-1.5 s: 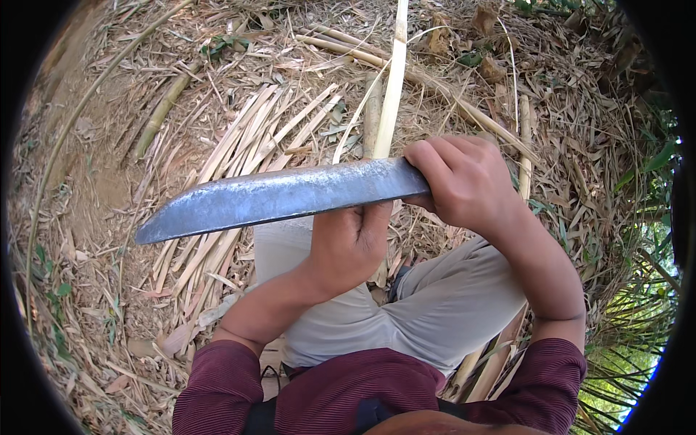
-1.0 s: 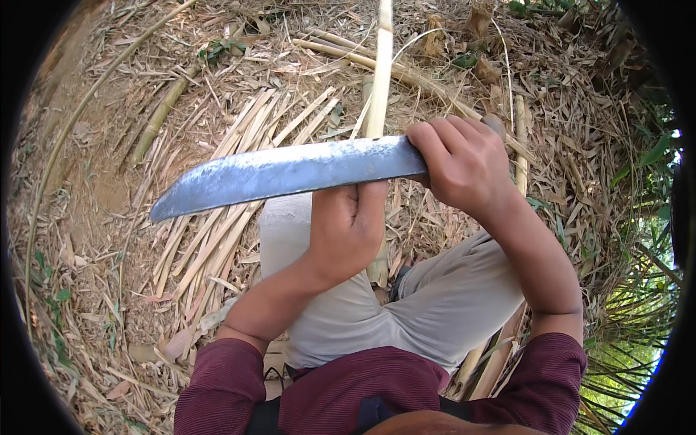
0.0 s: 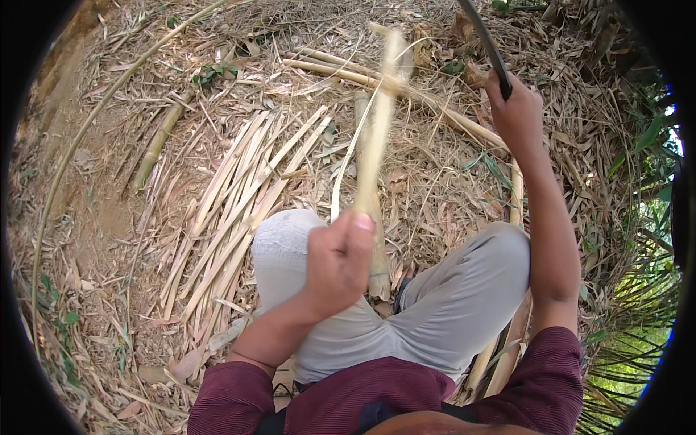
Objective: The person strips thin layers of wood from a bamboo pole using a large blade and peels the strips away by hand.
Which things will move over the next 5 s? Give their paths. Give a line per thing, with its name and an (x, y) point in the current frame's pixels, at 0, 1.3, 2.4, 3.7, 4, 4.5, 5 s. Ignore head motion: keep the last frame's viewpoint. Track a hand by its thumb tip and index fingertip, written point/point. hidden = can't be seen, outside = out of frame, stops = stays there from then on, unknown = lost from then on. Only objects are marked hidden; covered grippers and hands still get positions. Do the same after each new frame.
machete with wooden handle: (487, 41) (487, 51) (492, 54) (550, 36) (319, 69) (328, 203) (548, 46)
long pale bamboo strip: (378, 130) (414, 139) (431, 106) (372, 124) (369, 126) (396, 132) (377, 139)
left hand: (364, 217)/(364, 247) (390, 197)/(391, 221) (425, 127)/(438, 157) (366, 155)/(378, 175) (375, 139)/(396, 172) (404, 214)/(406, 196) (393, 173)/(400, 197)
right hand: (487, 72)/(494, 89) (442, 80)/(456, 90) (436, 98)/(429, 123) (528, 51)/(530, 93) (433, 173)/(476, 151) (379, 241)/(441, 161) (555, 82)/(516, 116)

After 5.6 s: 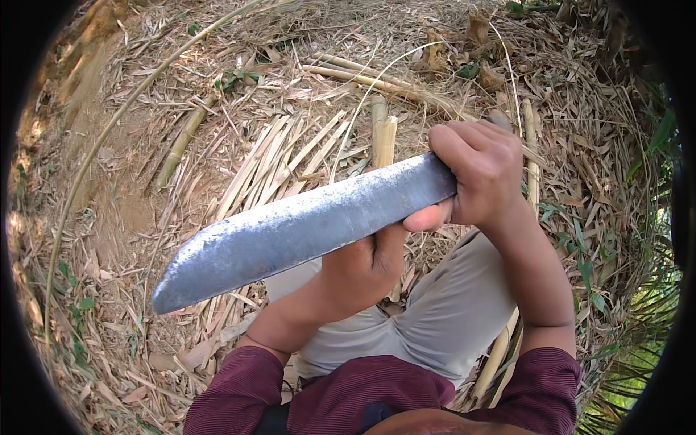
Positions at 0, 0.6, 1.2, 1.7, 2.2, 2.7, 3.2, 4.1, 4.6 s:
machete with wooden handle: (343, 212) (499, 36) (329, 205) (489, 22) (300, 191) (339, 125) (486, 55) (588, 59) (339, 154)
long pale bamboo strip: (387, 147) (358, 126) (375, 143) (361, 197) (342, 139) (362, 171) (441, 162) (419, 73) (362, 84)
left hand: (385, 201)/(394, 217) (358, 147)/(369, 190) (388, 199)/(394, 194) (364, 213)/(370, 241) (348, 179)/(365, 218) (375, 210)/(390, 235) (436, 195)/(426, 208) (392, 135)/(380, 174) (365, 153)/(379, 177)
right hand: (389, 228)/(449, 155) (506, 86)/(502, 123) (377, 222)/(437, 160) (490, 51)/(513, 92) (359, 213)/(424, 163) (400, 162)/(456, 134) (451, 142)/(430, 139) (553, 82)/(516, 92) (383, 189)/(435, 171)

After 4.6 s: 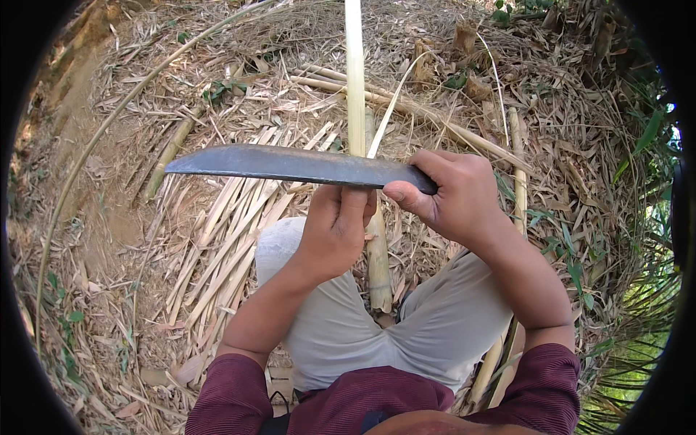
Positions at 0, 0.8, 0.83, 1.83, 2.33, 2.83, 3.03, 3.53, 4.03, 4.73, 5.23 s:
machete with wooden handle: (332, 169) (318, 166) (321, 162) (322, 195) (327, 178) (335, 156) (338, 163) (372, 112) (343, 122) (351, 111) (357, 103)
long pale bamboo strip: (356, 98) (332, 103) (332, 103) (350, 95) (345, 102) (340, 94) (347, 100) (362, 129) (343, 94) (354, 108) (351, 123)
left hand: (358, 168)/(372, 191) (341, 164)/(348, 196) (340, 163)/(348, 194) (354, 194)/(359, 180) (341, 177)/(349, 196) (343, 169)/(360, 181) (343, 171)/(363, 185) (350, 166)/(362, 193) (336, 150)/(352, 151) (352, 169)/(359, 206) (346, 172)/(352, 208)
right hand: (377, 202)/(426, 184) (364, 176)/(407, 135) (367, 172)/(411, 134) (363, 209)/(411, 163) (371, 190)/(418, 143) (373, 175)/(426, 135) (381, 169)/(431, 131) (412, 131)/(457, 114) (390, 147)/(434, 131) (399, 121)/(444, 102) (393, 129)/(435, 120)

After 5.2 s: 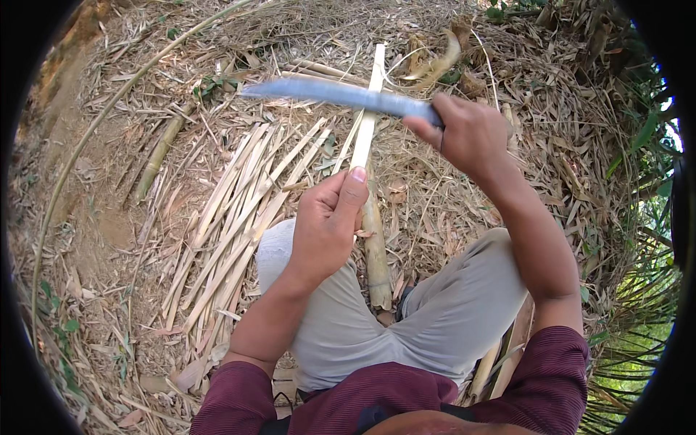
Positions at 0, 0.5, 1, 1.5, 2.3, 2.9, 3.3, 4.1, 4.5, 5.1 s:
machete with wooden handle: (368, 100) (462, 46) (457, 60) (459, 75) (476, 67) (461, 81) (519, 82) (489, 66) (502, 58) (345, 116)
long pale bamboo strip: (368, 122) (391, 99) (404, 99) (412, 106) (423, 112) (404, 101) (451, 106) (427, 103) (442, 90) (397, 72)
left hand: (362, 173)/(366, 210) (362, 174)/(364, 215) (370, 188)/(364, 231) (369, 184)/(364, 220) (371, 188)/(368, 196) (366, 180)/(368, 203) (365, 182)/(352, 169) (423, 152)/(421, 202) (423, 169)/(437, 179) (388, 147)/(400, 158)
right hand: (406, 128)/(446, 120) (462, 67)/(452, 109) (417, 87)/(422, 109) (424, 92)/(427, 113) (443, 83)/(422, 109) (420, 98)/(420, 118) (487, 72)/(495, 91) (439, 99)/(443, 119) (452, 87)/(461, 109) (423, 155)/(445, 153)

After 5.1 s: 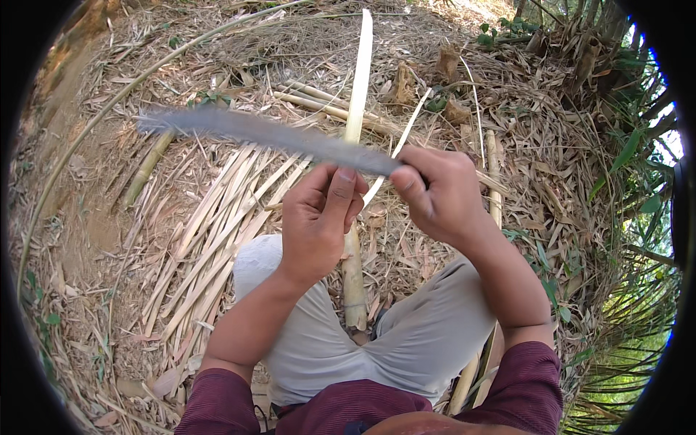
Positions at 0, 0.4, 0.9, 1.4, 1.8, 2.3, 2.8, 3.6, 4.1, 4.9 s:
machete with wooden handle: (310, 144) (304, 201) (314, 197) (328, 111) (304, 219) (437, 75) (423, 86) (358, 116) (373, 100) (262, 109)
long pale bamboo strip: (358, 103) (356, 119) (353, 127) (321, 130) (329, 133) (331, 130) (378, 144) (273, 109) (289, 69) (321, 60)
left hand: (347, 173)/(359, 183) (350, 205)/(357, 195) (345, 195)/(357, 213) (322, 193)/(343, 203) (333, 212)/(340, 195) (330, 205)/(343, 225) (354, 212)/(358, 229) (242, 82)/(280, 79) (312, 121)/(333, 119) (328, 147)/(345, 166)
right hand: (377, 180)/(404, 178) (348, 220)/(400, 187) (361, 204)/(411, 169) (403, 166)/(431, 166) (343, 238)/(394, 191) (429, 126)/(417, 154) (388, 136)/(399, 155) (338, 185)/(341, 183) (345, 163)/(347, 174) (371, 191)/(393, 147)

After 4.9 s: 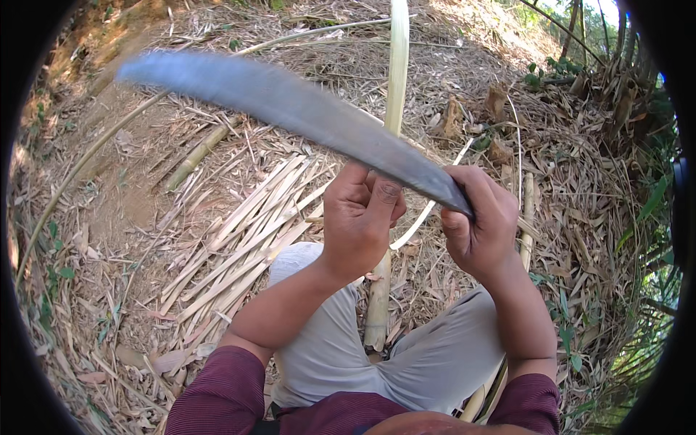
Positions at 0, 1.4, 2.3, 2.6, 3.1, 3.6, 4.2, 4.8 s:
machete with wooden handle: (339, 125) (408, 142) (354, 220) (356, 231) (359, 230) (375, 214) (476, 105) (580, 121)
long pale bamboo strip: (397, 92) (428, 168) (380, 123) (388, 132) (413, 151) (407, 161) (410, 152) (460, 171)
left hand: (393, 169)/(404, 188) (412, 231)/(408, 251) (376, 225)/(400, 228) (373, 227)/(387, 225) (384, 235)/(387, 260) (384, 218)/(376, 253) (382, 216)/(373, 255) (407, 242)/(390, 274)
right hand: (424, 213)/(446, 178) (459, 167)/(485, 175) (384, 249)/(433, 209) (388, 249)/(434, 211) (389, 254)/(439, 221) (406, 229)/(453, 201) (487, 144)/(482, 177) (500, 138)/(500, 134)

